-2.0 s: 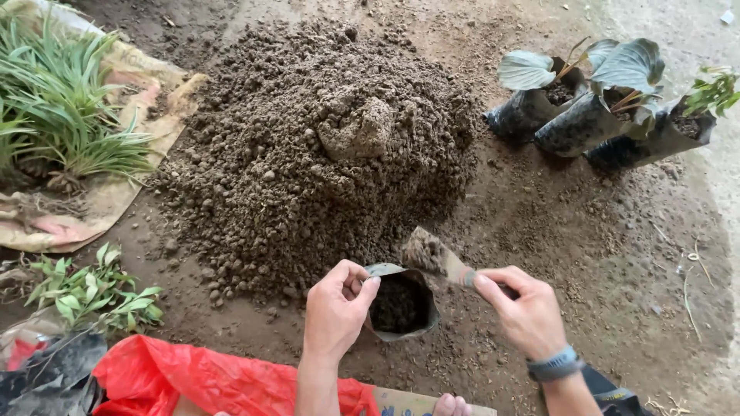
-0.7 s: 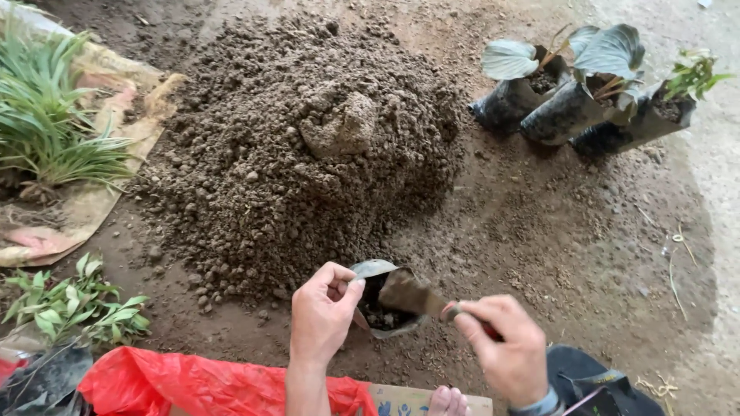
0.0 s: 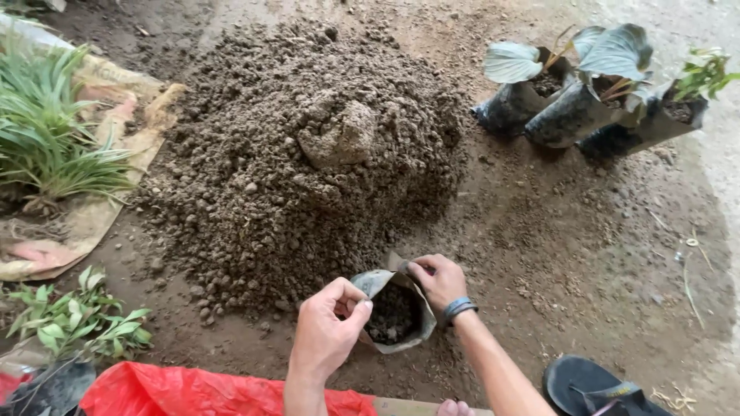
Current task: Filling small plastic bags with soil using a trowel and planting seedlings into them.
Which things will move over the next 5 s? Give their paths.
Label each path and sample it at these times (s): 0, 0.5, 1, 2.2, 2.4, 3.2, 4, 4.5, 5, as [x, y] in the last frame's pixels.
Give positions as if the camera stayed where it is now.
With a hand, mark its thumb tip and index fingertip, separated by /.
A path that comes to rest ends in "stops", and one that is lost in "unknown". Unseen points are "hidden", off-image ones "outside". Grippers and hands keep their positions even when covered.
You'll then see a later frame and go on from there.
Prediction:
metal trowel with red and gray handle: [401, 265] [408, 263] [442, 285] [461, 303] [453, 280] [503, 252] [449, 271] [441, 270] [430, 268]
small gray-black plastic planting bag: [394, 311] [390, 311] [393, 315] [390, 315] [389, 315] [426, 298] [388, 329] [387, 330] [397, 326]
left hand: [366, 303]/[363, 310] [357, 300]/[356, 306] [363, 293]/[360, 300] [362, 300]/[354, 302] [365, 297]/[346, 316] [387, 278]/[359, 310] [350, 329]/[328, 346] [404, 261]/[405, 253] [382, 348]/[370, 343]
right hand: [410, 265]/[412, 267] [422, 266]/[420, 264] [473, 301]/[470, 292] [487, 325]/[493, 311] [466, 311]/[466, 315] [459, 295]/[483, 315] [421, 317]/[444, 335] [425, 302]/[442, 322] [420, 299]/[450, 313]

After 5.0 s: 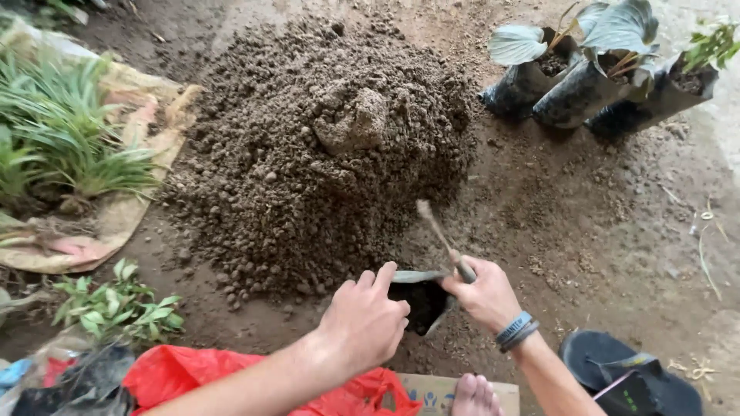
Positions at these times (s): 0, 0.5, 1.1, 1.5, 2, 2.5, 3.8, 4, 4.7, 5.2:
metal trowel with red and gray handle: [447, 245] [454, 278] [444, 277] [419, 267] [421, 253] [453, 279] [410, 250] [430, 246] [435, 306] [470, 283]
left hand: [406, 320]/[394, 317] [404, 323]/[408, 306] [386, 330]/[404, 284] [389, 322]/[401, 277] [387, 319]/[401, 284] [385, 314]/[397, 270] [377, 321]/[393, 276] [380, 318]/[393, 269] [380, 319]/[392, 267] [380, 324]/[392, 270]
right hand: [440, 275]/[469, 287] [471, 289]/[476, 283] [456, 287]/[459, 279] [431, 272]/[435, 265] [432, 261]/[433, 256] [478, 296]/[477, 277] [424, 262]/[424, 260] [451, 262]/[448, 253] [460, 325]/[468, 310] [491, 306]/[494, 289]

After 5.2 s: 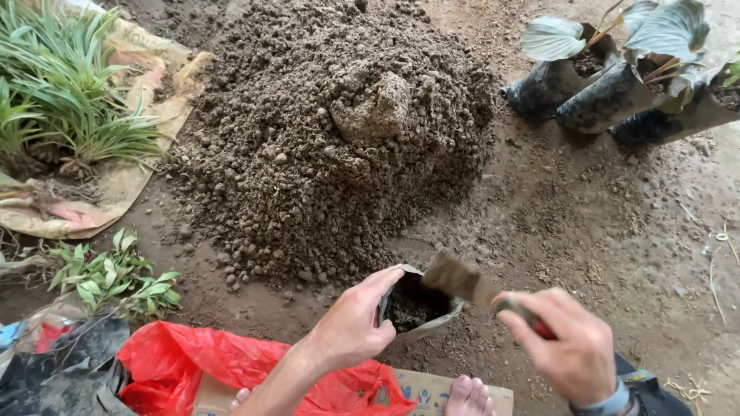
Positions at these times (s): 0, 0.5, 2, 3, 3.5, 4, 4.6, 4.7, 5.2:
metal trowel with red and gray handle: [480, 289] [449, 244] [445, 250] [465, 317] [443, 318] [486, 280] [420, 249] [418, 247] [416, 238]
left hand: [383, 323]/[399, 268] [387, 317]/[410, 283] [390, 312]/[400, 275] [385, 328]/[403, 274] [384, 330]/[405, 277] [385, 325]/[405, 275] [392, 310]/[410, 285] [392, 311]/[409, 286] [391, 317]/[408, 294]
right hand: [499, 315]/[504, 297] [460, 256]/[464, 256] [466, 270]/[462, 259] [472, 336]/[504, 339] [451, 329]/[482, 333] [511, 292]/[509, 287] [427, 259]/[432, 261] [422, 257]/[426, 260] [429, 255]/[427, 254]

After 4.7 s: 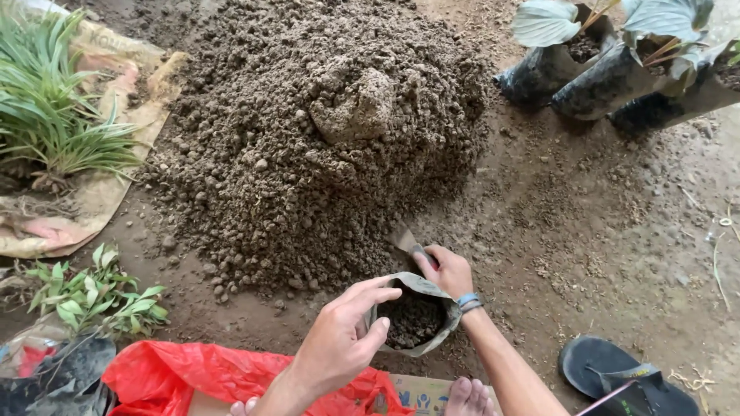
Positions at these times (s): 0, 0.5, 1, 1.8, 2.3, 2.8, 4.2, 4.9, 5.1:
metal trowel with red and gray handle: [412, 245] [407, 239] [461, 310] [475, 291] [438, 269] [422, 258] [448, 332] [497, 287] [475, 295]
left hand: [383, 321]/[400, 293] [381, 327]/[399, 302] [375, 322]/[394, 277] [374, 326]/[392, 274] [338, 291]/[348, 266] [332, 297]/[345, 275] [375, 321]/[383, 303] [388, 307]/[383, 311] [379, 306]/[383, 314]
right hand: [416, 255]/[421, 257] [422, 255]/[421, 253] [481, 336]/[486, 324] [496, 315]/[497, 303] [445, 278]/[447, 271] [427, 266]/[431, 257] [469, 354]/[478, 338] [504, 312]/[512, 308] [481, 307]/[488, 302]

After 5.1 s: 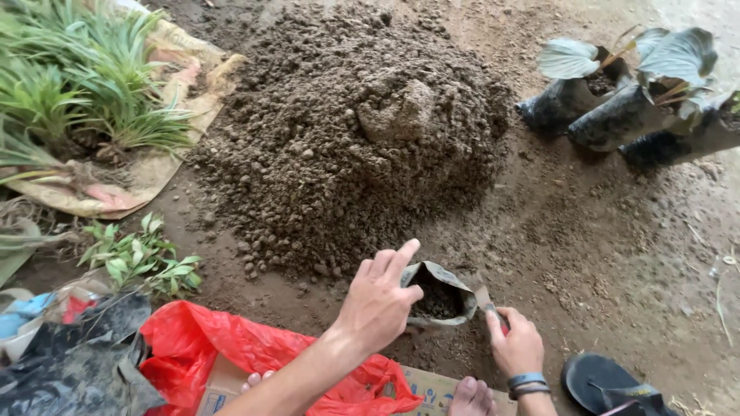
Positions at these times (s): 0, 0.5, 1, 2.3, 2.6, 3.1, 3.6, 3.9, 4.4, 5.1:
metal trowel with red and gray handle: [486, 303] hidden hidden hidden hidden [517, 332] stops
small gray-black plastic planting bag: [437, 295] [437, 295] [437, 295] [422, 300] [412, 312] [410, 312] [419, 310] [414, 315] [409, 315] [420, 313]
small leafy green seedling: [176, 275] [176, 275] [181, 279] [417, 240] [442, 264] [443, 263] [446, 262] [438, 262] [434, 268] [429, 273]
left hand: [400, 293]/[403, 303] [365, 285]/[357, 282] [144, 301]/[149, 286] [407, 263]/[415, 254] [428, 275]/[439, 268] [419, 280]/[431, 277] [417, 277]/[427, 277] [415, 276]/[424, 270] [414, 278]/[424, 273] [421, 285]/[425, 291]
right hand: [491, 316]/[496, 313] [440, 287]/[446, 277] [358, 347]/[369, 348] [473, 302]/[471, 297] [440, 314]/[441, 300] [411, 338]/[428, 294] [408, 337]/[421, 287] [407, 338]/[421, 298] [408, 333]/[418, 296] [417, 338]/[434, 293]

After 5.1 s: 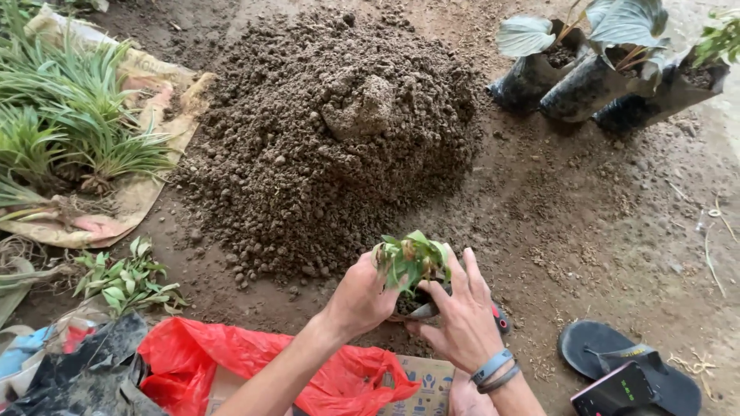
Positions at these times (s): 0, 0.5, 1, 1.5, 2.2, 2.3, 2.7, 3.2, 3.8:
small gray-black plastic planting bag: [415, 303] [409, 305] [412, 302] [405, 305] [406, 303] [405, 300] [409, 299] [412, 295] [409, 284]
small leafy green seedling: [412, 261] [418, 278] [419, 279] [407, 278] [408, 278] [409, 285] [429, 286] [430, 281] [430, 293]
left hand: [405, 274]/[410, 279] [398, 277]/[396, 294] [390, 279]/[395, 297] [385, 277]/[388, 295] [387, 282]/[393, 290] [387, 282]/[392, 295] [401, 278]/[403, 290] [391, 278]/[398, 284] [400, 286]/[406, 283]
right hand: [412, 327]/[422, 280] [429, 304]/[432, 271] [422, 295]/[419, 275] [421, 274]/[421, 266] [412, 294]/[408, 278] [419, 294]/[415, 276] [425, 296]/[428, 291] [435, 297]/[430, 288] [432, 305]/[427, 293]

